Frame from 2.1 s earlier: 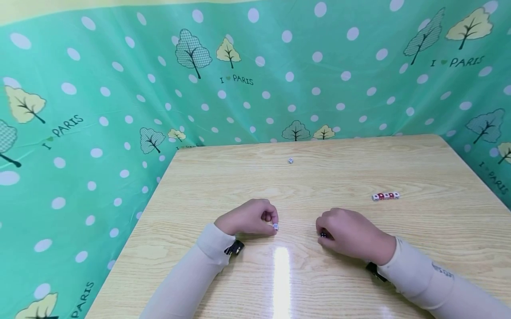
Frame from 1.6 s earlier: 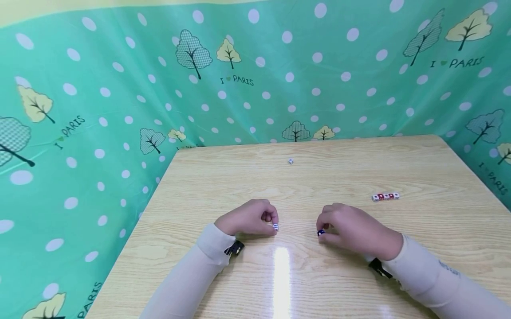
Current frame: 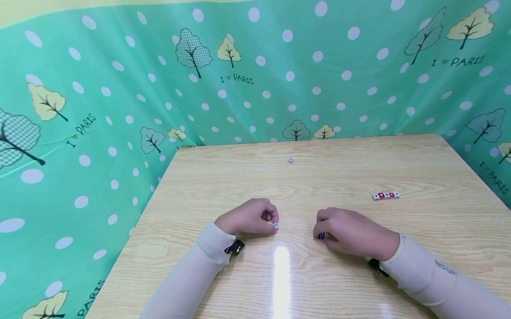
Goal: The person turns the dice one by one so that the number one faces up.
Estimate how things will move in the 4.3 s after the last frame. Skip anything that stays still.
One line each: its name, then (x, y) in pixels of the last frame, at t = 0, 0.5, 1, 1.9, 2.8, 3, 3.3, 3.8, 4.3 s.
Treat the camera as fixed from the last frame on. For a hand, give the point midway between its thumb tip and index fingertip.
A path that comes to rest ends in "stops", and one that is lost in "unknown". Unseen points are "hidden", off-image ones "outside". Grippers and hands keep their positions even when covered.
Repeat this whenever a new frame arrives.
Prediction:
blue die: (322, 236) (322, 233) (322, 234) (324, 235) (325, 231) (325, 231) (326, 233) (335, 222) (353, 209)
right hand: (318, 242) (320, 239) (320, 238) (320, 241) (323, 235) (324, 235) (324, 237) (333, 227) (352, 214)

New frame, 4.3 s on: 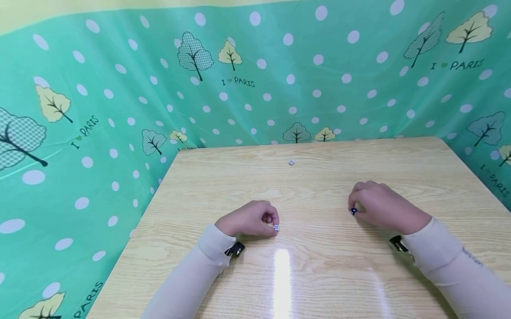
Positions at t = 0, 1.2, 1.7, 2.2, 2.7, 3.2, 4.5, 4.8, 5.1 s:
blue die: (354, 211) (370, 201) (372, 200) (372, 200) hidden hidden (372, 200) stops
white die: (291, 163) (291, 163) (291, 163) (291, 163) (291, 163) (291, 163) (292, 164) (301, 177) (312, 196)
right hand: (352, 216) (370, 206) (371, 205) (371, 205) (347, 197) (317, 181) (293, 167) (302, 180) (312, 199)

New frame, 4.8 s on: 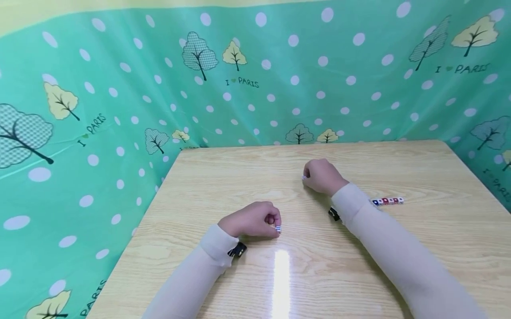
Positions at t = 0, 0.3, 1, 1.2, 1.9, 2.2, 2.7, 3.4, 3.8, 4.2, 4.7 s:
white die: (304, 178) (316, 198) (325, 235) (324, 243) stops
right hand: (305, 181) (315, 201) (324, 239) (324, 247) stops

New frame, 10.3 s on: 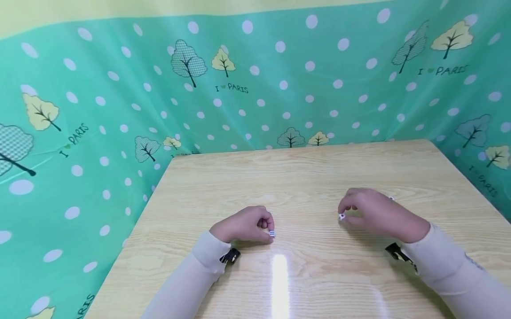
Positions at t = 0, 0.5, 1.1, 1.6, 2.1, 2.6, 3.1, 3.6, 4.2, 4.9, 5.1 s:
white die: (341, 216) (364, 203) (383, 196) (393, 194) (397, 194) (396, 196) (396, 198) (396, 198) hidden hidden hidden
right hand: (341, 221) (363, 207) (383, 199) (394, 197) (398, 197) (398, 200) (397, 202) (396, 202) (377, 199) (372, 203) (385, 199)

